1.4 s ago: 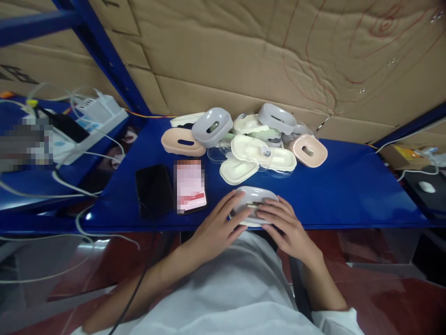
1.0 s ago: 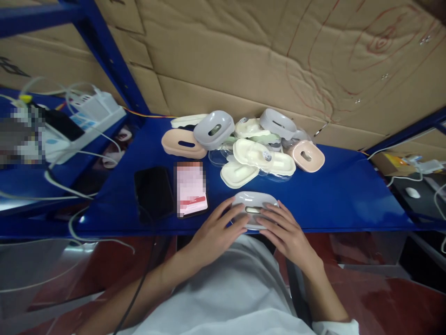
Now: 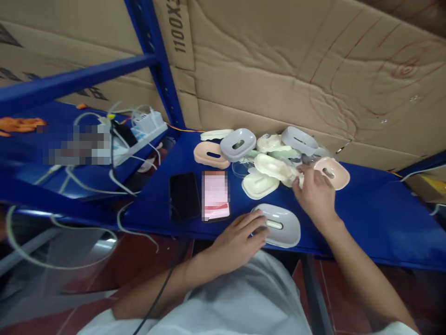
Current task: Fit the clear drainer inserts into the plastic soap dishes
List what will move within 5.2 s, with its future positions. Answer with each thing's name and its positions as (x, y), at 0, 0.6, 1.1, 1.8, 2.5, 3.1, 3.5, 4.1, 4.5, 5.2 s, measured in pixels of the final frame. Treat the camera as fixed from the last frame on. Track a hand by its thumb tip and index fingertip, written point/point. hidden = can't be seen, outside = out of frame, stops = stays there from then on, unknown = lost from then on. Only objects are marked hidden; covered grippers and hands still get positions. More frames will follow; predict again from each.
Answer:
gray slotted soap dish: (277, 226) (277, 225) (278, 227) (276, 228) (274, 225) (277, 228) (316, 227) (362, 205) stops
clear plastic insert: (295, 176) (304, 224) (278, 222) (277, 224) (275, 221) (278, 224) (317, 223) (362, 202) stops
cream soap dish base: (272, 167) (272, 167) (272, 167) (272, 167) (272, 167) (272, 167) (272, 167) (273, 168) (270, 219) (267, 222)
left hand: (263, 242)/(269, 233) (262, 240)/(272, 219) (261, 242)/(268, 211) (263, 243)/(268, 215) (261, 240)/(268, 212) (261, 240)/(268, 214) (260, 239)/(269, 217) (260, 240)/(266, 230) (262, 241)/(271, 224) (259, 239)/(268, 221)
right hand: (298, 179)/(296, 168) (318, 238)/(312, 227) (293, 250)/(283, 248) (277, 247)/(274, 226) (277, 242)/(280, 216) (277, 247)/(277, 223) (319, 241)/(323, 219) (286, 192)/(284, 176) (295, 238)/(287, 226) (299, 191)/(295, 184)

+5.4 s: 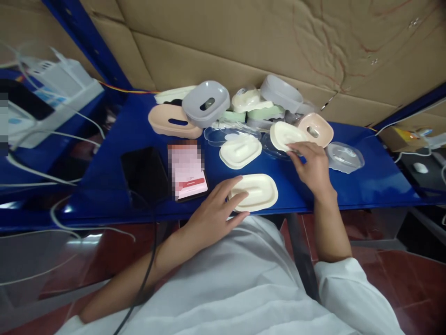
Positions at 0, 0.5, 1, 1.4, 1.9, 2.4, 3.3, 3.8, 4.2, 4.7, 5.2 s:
cream soap dish base: (254, 193) (256, 197) (256, 199) (251, 209) (257, 197) (258, 199) hidden hidden hidden hidden hidden
cream soap dish base: (288, 138) (285, 164) stops
peach slotted soap dish: (316, 129) (315, 128) (322, 133) (256, 188) (256, 194) (258, 196) (258, 194) (299, 194) (343, 177) (340, 157) (347, 147)
clear plastic insert: hidden (245, 134) (245, 134) (245, 134) (245, 134) (246, 132) (259, 190) (301, 192) (346, 174) (344, 154) (351, 144)
left hand: (245, 211)/(251, 195) (241, 214)/(246, 214) (242, 212)/(251, 197) (242, 209)/(250, 182) (245, 210)/(251, 196) (246, 215)/(253, 196) (247, 210)/(251, 179) (246, 212)/(252, 185) (244, 208)/(251, 192) (244, 209)/(249, 196) (244, 209)/(249, 197)
right hand: (289, 153)/(285, 147) (309, 144)/(311, 131) (330, 146)/(326, 141) (273, 205)/(263, 200) (285, 199)/(274, 186) (252, 137)/(245, 122) (272, 210)/(267, 193) (308, 212)/(311, 195) (345, 188)/(357, 170) (338, 155)/(346, 143) (342, 146)/(355, 139)

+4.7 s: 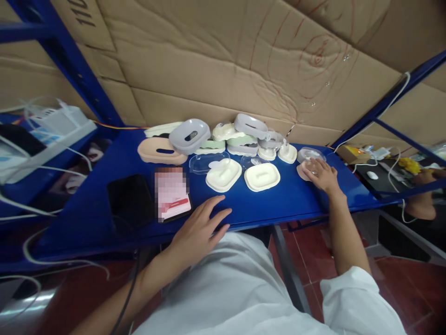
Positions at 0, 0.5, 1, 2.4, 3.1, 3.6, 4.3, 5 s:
cream soap dish base: (262, 177) (262, 177) (263, 179) (270, 184) (266, 186) (270, 193) (270, 193) (264, 198)
cream soap dish base: (224, 175) (224, 175) (224, 175) (233, 201) (234, 202) (233, 194) (214, 187) (214, 187)
peach slotted soap dish: (308, 171) (313, 162) stops
clear plastic insert: (309, 168) (314, 160) stops
gray slotted soap dish: (251, 126) (251, 126) (251, 126) (251, 126) (251, 126) (251, 126) (279, 184) (271, 189)
left hand: (226, 224)/(231, 212) (226, 224)/(231, 213) (225, 214)/(226, 195) (233, 229)/(235, 201) (227, 220)/(231, 219) (228, 219)/(236, 205) (237, 222)/(229, 194) (236, 230)/(243, 210)
right hand: (306, 169)/(310, 159) (309, 162)/(317, 156) (259, 197)/(254, 178) (261, 202)/(257, 188) (263, 197)/(259, 187) (271, 183)/(268, 167) (288, 197)/(282, 189) (278, 204)/(271, 195)

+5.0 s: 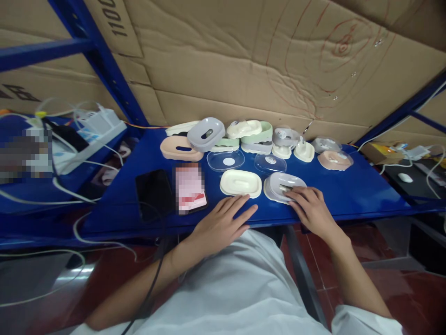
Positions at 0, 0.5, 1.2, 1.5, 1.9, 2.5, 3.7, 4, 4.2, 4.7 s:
cream soap dish base: (279, 196) (275, 200) (264, 221) (259, 225) (262, 216) hidden hidden hidden hidden hidden
cream soap dish base: (240, 183) (240, 183) (240, 183) (240, 183) (240, 183) (240, 183) (240, 183) (234, 184) (231, 186) (231, 203)
gray slotted soap dish: (286, 187) (283, 191) (269, 206) (264, 209) (264, 213) (258, 209) (350, 179) stops
clear plastic insert: (270, 163) (270, 163) (270, 163) (270, 163) (276, 176) (258, 206) (350, 176) stops
gray slotted soap dish: (206, 134) (206, 134) (206, 134) (206, 134) (206, 134) (206, 134) (206, 134) (204, 133) (203, 134) (242, 188)
left hand: (249, 226)/(256, 207) (248, 226)/(255, 210) (249, 227)/(254, 212) (250, 229)/(250, 218) (249, 229)/(249, 219) (249, 227)/(250, 201) (248, 220)/(253, 207) (239, 215)/(247, 205) (231, 218)/(247, 208) (235, 208)/(243, 192)
right hand: (293, 203)/(285, 193) (283, 207)/(279, 193) (270, 228)/(261, 214) (268, 233)/(256, 220) (275, 183)/(276, 167) (267, 226)/(263, 207) (300, 190)/(291, 171) (222, 147)/(204, 140) (210, 141)/(205, 138) (244, 208)/(235, 199)

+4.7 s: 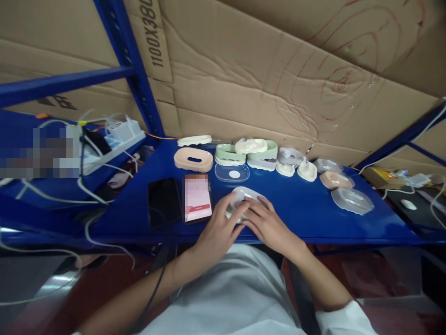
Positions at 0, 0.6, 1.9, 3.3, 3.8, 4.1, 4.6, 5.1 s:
cream soap dish base: (237, 216) (248, 212) (253, 213) hidden hidden hidden hidden hidden
gray slotted soap dish: (247, 202) (248, 210) (254, 211) (255, 218) (334, 220) (360, 221) (369, 219) (363, 221)
clear plastic insert: (232, 172) (232, 172) (293, 201) (255, 214) (334, 218) (360, 218) (370, 216) (364, 218)
left hand: (239, 221)/(249, 206) (246, 229)/(247, 215) (244, 228)/(246, 204) (247, 235)/(249, 206) (246, 231)/(250, 217) (245, 230)/(248, 222) stops
right hand: (248, 222)/(240, 213) (267, 209)/(253, 200) (293, 213)/(293, 197) (263, 237)/(256, 221) (341, 236)/(340, 221) (370, 230)/(369, 220) (293, 185)/(289, 177) (353, 224)/(372, 218)

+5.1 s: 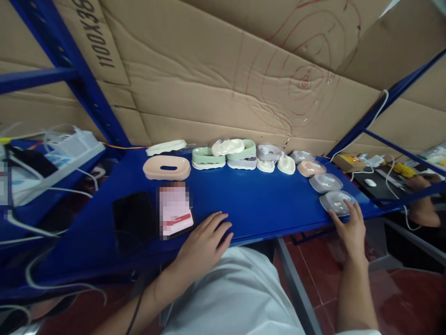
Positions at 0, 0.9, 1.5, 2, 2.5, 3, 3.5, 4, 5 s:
gray slotted soap dish: (337, 203) (304, 152) (295, 156) (294, 154) (293, 155) (306, 151) (300, 151) stops
clear plastic insert: (337, 200) (305, 149) (296, 154) (295, 152) (294, 152) (306, 148) (300, 149) stops
clear plastic insert: (228, 146) (228, 146) (228, 146) (228, 146) (228, 146) (228, 146) (228, 146) (223, 146) (249, 182)
right hand: (329, 207)/(344, 199) (301, 153)/(308, 147) (293, 166)/(296, 151) (292, 162)/(296, 149) (293, 166)/(298, 149) (300, 154)/(313, 147) (284, 148)/(295, 138) (218, 155)/(218, 140) (176, 177)/(175, 173)

